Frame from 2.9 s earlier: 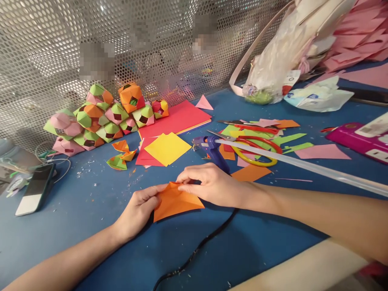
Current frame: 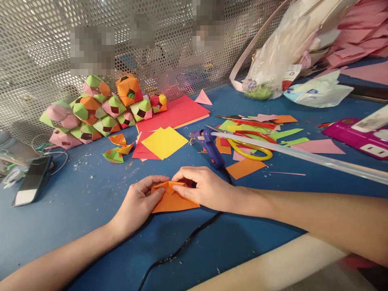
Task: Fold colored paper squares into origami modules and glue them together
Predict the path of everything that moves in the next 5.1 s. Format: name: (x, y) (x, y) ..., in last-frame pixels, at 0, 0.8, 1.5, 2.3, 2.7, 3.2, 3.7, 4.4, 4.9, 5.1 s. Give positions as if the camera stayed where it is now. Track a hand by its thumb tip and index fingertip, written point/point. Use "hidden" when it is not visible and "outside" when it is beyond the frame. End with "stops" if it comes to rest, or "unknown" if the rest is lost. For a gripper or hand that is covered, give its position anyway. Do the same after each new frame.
left hand: (165, 189)/(169, 181) (167, 186)/(172, 184) (168, 187)/(168, 196) (165, 187)/(173, 183) (172, 190)/(174, 187) (170, 190)/(170, 187) (165, 186)/(171, 178) (166, 183)/(168, 184) (166, 182)/(170, 180) (166, 183)/(170, 181)

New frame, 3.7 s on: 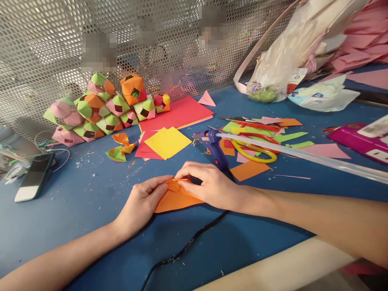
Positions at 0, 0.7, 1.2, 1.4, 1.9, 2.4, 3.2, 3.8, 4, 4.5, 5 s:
left hand: (169, 185)/(175, 178) (170, 183)/(171, 184) (170, 182)/(174, 179) (170, 182)/(174, 181) (172, 186)/(176, 185) (167, 188)/(174, 189) (165, 185)/(175, 180) (164, 184)/(168, 184) (168, 187)/(168, 189) (169, 186)/(162, 189) (170, 186)/(163, 190)
right hand: (181, 181)/(179, 183) (178, 184)/(177, 180) (180, 180)/(177, 185) (181, 179)/(178, 186) (179, 181)/(180, 188) (180, 183)/(179, 189) (180, 181)/(180, 189) (175, 184)/(173, 183) (177, 182)/(174, 186) (181, 178)/(183, 182) (180, 178)/(177, 175)

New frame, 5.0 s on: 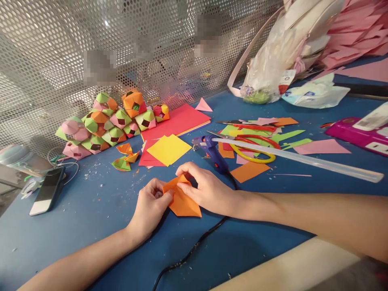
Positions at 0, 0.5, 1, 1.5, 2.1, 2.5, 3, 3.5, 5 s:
orange origami paper: (182, 199) (181, 204) (185, 203) (183, 207) (187, 211) (181, 200) (179, 196) (174, 194) (173, 193)
left hand: (173, 191)/(167, 196) (171, 195)/(166, 196) (176, 192)/(170, 195) (176, 192)/(171, 196) (176, 198)/(176, 197) (171, 191)/(171, 193) (170, 190)/(167, 193) (169, 188)/(170, 188) (171, 186)/(171, 192)
right hand: (182, 184)/(179, 180) (181, 188)/(180, 193) (179, 187)/(178, 190) (179, 189)/(178, 195) (180, 194)/(181, 200) (180, 185)/(179, 189) (177, 187)/(176, 186) (175, 188)/(172, 186) (184, 184)/(179, 189)

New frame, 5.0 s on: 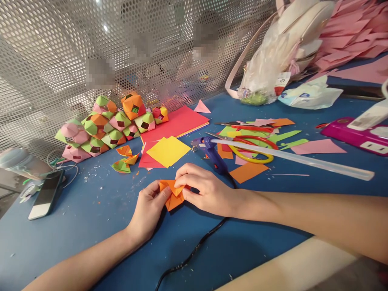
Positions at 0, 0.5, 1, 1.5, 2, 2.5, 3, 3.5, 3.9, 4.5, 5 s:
orange origami paper: (173, 195) (171, 193) (177, 196) (177, 196) (179, 199) (179, 198) (176, 193) (178, 195) (180, 198) (181, 199) (177, 196)
left hand: (171, 187)/(172, 194) (168, 186)/(170, 190) (172, 188)/(175, 189) (173, 188)/(177, 189) (174, 189)/(179, 183) (173, 189)/(177, 182) (167, 185)/(171, 183) (169, 186)/(172, 182) (173, 190)/(176, 185) (176, 190)/(177, 189) (173, 188)/(173, 189)
right hand: (184, 185)/(179, 190) (187, 183)/(176, 189) (176, 181)/(173, 181) (178, 185)/(180, 186) (178, 184)/(182, 188) (179, 185)/(182, 188) (182, 183)/(183, 186) (182, 183)/(183, 187) (182, 185)/(182, 188) (181, 190)/(178, 189) (179, 186)/(180, 188)

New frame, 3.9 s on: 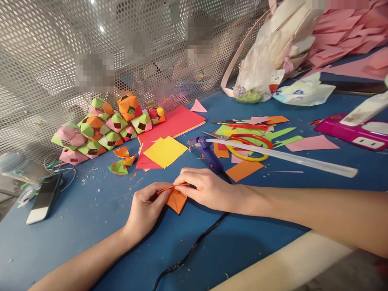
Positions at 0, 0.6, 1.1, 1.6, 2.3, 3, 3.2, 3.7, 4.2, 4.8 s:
orange origami paper: (176, 199) (177, 200) (174, 197) (171, 194) (169, 199) (137, 181) stops
yellow paper square: (166, 152) (166, 152) (166, 152) (166, 152) (166, 152) (166, 152) (166, 152) (166, 152) (163, 156) (162, 175)
left hand: (169, 191)/(173, 186) (172, 191)/(173, 190) (169, 189)/(169, 190) (169, 190)/(169, 190) (163, 194)/(166, 193) (133, 180)/(140, 177) (124, 183)/(131, 179) (110, 169)/(111, 167) (111, 170)/(115, 165) (146, 196)/(154, 184)
right hand: (178, 186)/(178, 189) (177, 191)/(174, 190) (175, 187)/(176, 189) (174, 194)/(175, 189) (176, 190)/(185, 199) (175, 199)/(179, 201) (176, 201)/(180, 202) (175, 202)/(178, 205) (161, 174)/(160, 171) (164, 191)/(167, 195)

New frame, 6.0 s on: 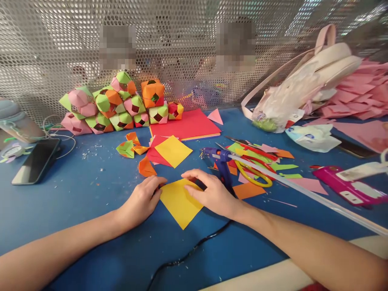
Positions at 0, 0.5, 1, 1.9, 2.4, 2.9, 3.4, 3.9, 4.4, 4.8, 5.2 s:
yellow paper square: (182, 201) (183, 210) (177, 208) (176, 207) (175, 207) (180, 208) (176, 206) (179, 203) (178, 206) (175, 205) (184, 207)
left hand: (160, 190)/(168, 185) (160, 193)/(170, 189) (157, 189)/(162, 192) (157, 188)/(163, 191) (157, 188)/(163, 192) (170, 206)/(179, 203) (170, 209)/(165, 211) (179, 219)/(180, 212) (175, 216)/(176, 209) (172, 215)/(174, 207) (173, 213)/(172, 208)
right hand: (188, 186)/(182, 178) (197, 192)/(191, 197) (190, 205)/(184, 211) (187, 217)/(185, 221) (189, 220)/(185, 223) (188, 244)/(181, 222) (186, 252)/(179, 218) (185, 254)/(181, 221) (187, 236)/(186, 216) (184, 229)/(184, 209) (218, 244)/(220, 225)

